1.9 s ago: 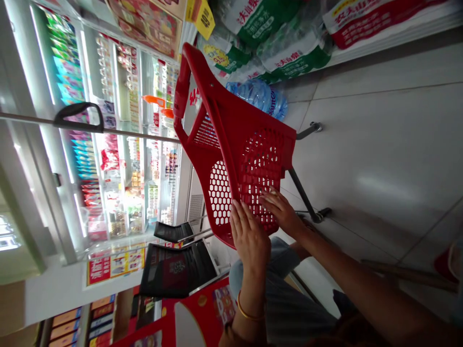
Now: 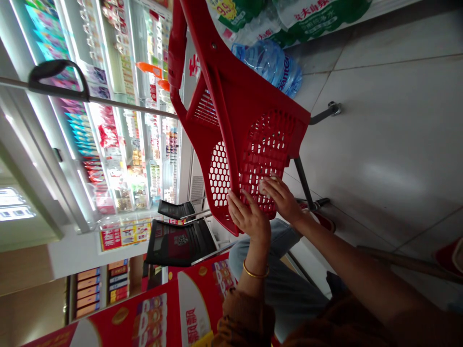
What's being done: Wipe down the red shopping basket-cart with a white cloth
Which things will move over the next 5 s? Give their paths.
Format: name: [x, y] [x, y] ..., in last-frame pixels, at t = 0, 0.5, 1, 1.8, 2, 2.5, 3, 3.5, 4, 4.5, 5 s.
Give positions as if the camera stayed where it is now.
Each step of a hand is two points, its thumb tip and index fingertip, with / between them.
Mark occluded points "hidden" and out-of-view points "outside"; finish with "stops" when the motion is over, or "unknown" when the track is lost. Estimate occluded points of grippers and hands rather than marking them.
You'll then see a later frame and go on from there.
small white cloth: [265, 187] [260, 189] [271, 190] [249, 181] [250, 180] [266, 184] [245, 180] [236, 175] [250, 178] [262, 177] [246, 174]
left hand: [249, 204]/[244, 189] [251, 201]/[245, 189] [253, 200]/[249, 187] [251, 201]/[243, 189] [250, 203]/[242, 190] [251, 200]/[239, 190] [248, 201]/[238, 189] [244, 194]/[233, 186] [243, 192]/[231, 184] [243, 189]/[229, 177] [242, 188]/[232, 176]
right hand: [267, 194]/[261, 184] [261, 198]/[254, 187] [271, 197]/[266, 186] [251, 194]/[241, 182] [253, 193]/[243, 180] [268, 192]/[263, 181] [249, 189]/[240, 176] [239, 188]/[225, 178] [255, 188]/[244, 177] [264, 186]/[255, 176] [250, 185]/[238, 173]

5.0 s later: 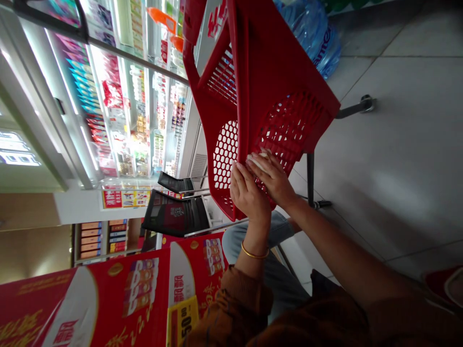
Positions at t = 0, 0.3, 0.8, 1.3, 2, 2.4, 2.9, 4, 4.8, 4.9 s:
small white cloth: [255, 163] [265, 165] [280, 170] [283, 169] [284, 171] [287, 173] [263, 160] [273, 165] [267, 150] [270, 151]
left hand: [248, 177]/[239, 161] [249, 177]/[238, 162] [249, 179]/[238, 163] [250, 178]/[239, 162] [251, 179]/[239, 163] [250, 179]/[238, 163] [250, 178]/[239, 163] [254, 176]/[248, 159] [262, 165]/[256, 146] [264, 165]/[259, 147]
right hand: [257, 174]/[247, 160] [263, 175]/[258, 161] [277, 179]/[273, 168] [281, 177]/[278, 164] [277, 178]/[276, 165] [285, 179]/[281, 168] [264, 170]/[256, 156] [274, 172]/[269, 158] [265, 163]/[260, 145] [269, 163]/[264, 147]

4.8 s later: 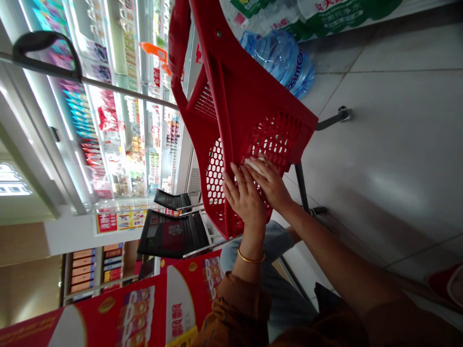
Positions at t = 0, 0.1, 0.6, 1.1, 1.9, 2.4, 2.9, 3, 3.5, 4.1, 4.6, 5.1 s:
small white cloth: [253, 167] [257, 167] [275, 177] [257, 167] [278, 174] [263, 158] [267, 156] [271, 159] [283, 167] [251, 147] [264, 154] [264, 151]
left hand: [250, 181]/[243, 164] [252, 181]/[246, 165] [250, 183]/[247, 165] [254, 181]/[248, 164] [253, 182]/[248, 165] [257, 171]/[251, 153] [258, 168]/[254, 153] [258, 168]/[254, 153] [256, 169]/[255, 156] [255, 168]/[252, 154] [250, 169]/[248, 152] [237, 166]/[227, 147]
right hand: [253, 179]/[245, 164] [257, 179]/[250, 165] [272, 183]/[268, 170] [258, 178]/[253, 163] [275, 181]/[272, 168] [263, 168]/[256, 153] [266, 166]/[261, 151] [269, 167]/[264, 152] [282, 173]/[277, 160] [251, 157]/[241, 141] [265, 163]/[257, 148] [265, 161]/[256, 145]

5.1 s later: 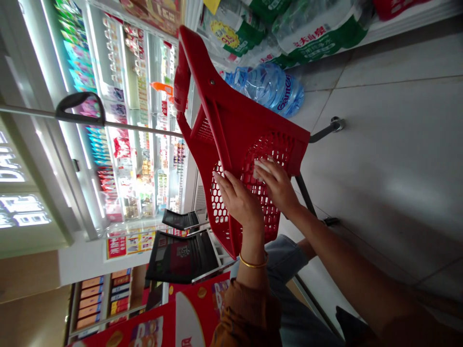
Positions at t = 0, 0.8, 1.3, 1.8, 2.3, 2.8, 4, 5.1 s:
red plastic shopping cart: [230, 151] [231, 152] [235, 150] [239, 146] [238, 146] [240, 146] stops
small white cloth: [261, 170] [254, 173] [252, 180] [239, 178] [266, 182] [267, 176] [288, 176] [292, 172]
left hand: [238, 185]/[227, 169] [237, 182]/[226, 170] [240, 195]/[228, 180] [248, 196]/[233, 182] [245, 197]/[232, 182] [247, 183]/[235, 167] [261, 170]/[262, 161] [262, 167]/[263, 157]
right hand: [263, 178]/[253, 165] [257, 183]/[247, 170] [253, 191]/[246, 177] [239, 198]/[221, 184] [266, 194]/[257, 181] [267, 187]/[262, 173] [284, 185]/[280, 171] [290, 181]/[286, 166]

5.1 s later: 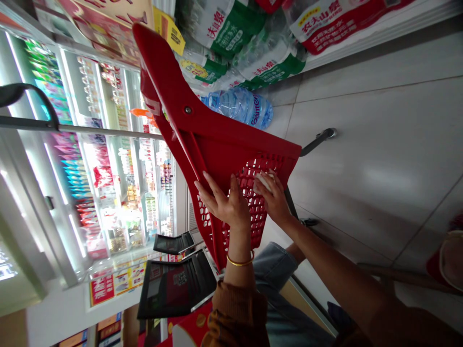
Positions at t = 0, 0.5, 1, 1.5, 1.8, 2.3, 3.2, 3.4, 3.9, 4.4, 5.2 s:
red plastic shopping cart: [213, 168] [213, 169] [213, 168] [212, 166] [211, 165] [215, 163] [213, 168] [210, 170] [210, 177] [209, 181] [211, 177]
small white cloth: [262, 183] [277, 183] [254, 169] [274, 173] [277, 172] [253, 163] [274, 163] [247, 159] [265, 160] [273, 161] [259, 183]
left hand: [234, 183]/[233, 174] [236, 183]/[233, 174] [241, 173]/[239, 167] [240, 174]/[242, 170] [240, 173]/[241, 170] [241, 172]/[234, 163] [236, 170]/[225, 159] [239, 168]/[227, 158] [220, 173]/[192, 161] [221, 176]/[199, 160] [232, 199]/[213, 172]
right hand: [262, 191]/[255, 179] [279, 190]/[272, 179] [254, 177]/[245, 163] [277, 179]/[269, 168] [280, 179]/[273, 165] [253, 171]/[242, 157] [277, 171]/[270, 155] [249, 170]/[239, 155] [269, 166]/[257, 152] [278, 170]/[265, 154] [265, 194]/[244, 178]

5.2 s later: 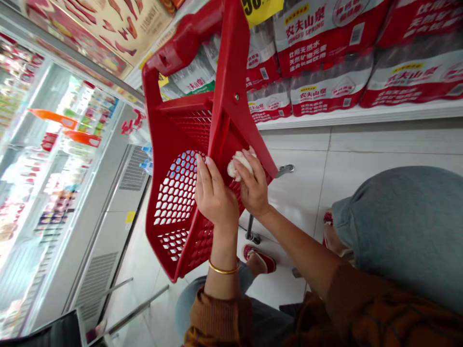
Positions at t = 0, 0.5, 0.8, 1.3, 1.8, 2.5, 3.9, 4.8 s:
red plastic shopping cart: [207, 159] [212, 155] [211, 157] [209, 160] [211, 165] [190, 191] [201, 206] [201, 202]
small white cloth: [239, 165] [236, 169] [246, 174] [249, 176] [250, 170] [264, 161] [245, 150] [265, 144]
left hand: [220, 177]/[210, 156] [222, 180]/[217, 156] [222, 180]/[215, 157] [226, 178]/[214, 157] [226, 179]/[218, 157] [228, 186]/[225, 159] [239, 186]/[237, 165] [250, 184]/[244, 167]
right hand: [240, 176]/[233, 158] [234, 180]/[223, 163] [243, 183]/[238, 170] [249, 184]/[244, 170] [249, 180]/[244, 165] [270, 172]/[258, 149] [252, 169]/[226, 162] [271, 170]/[240, 153]

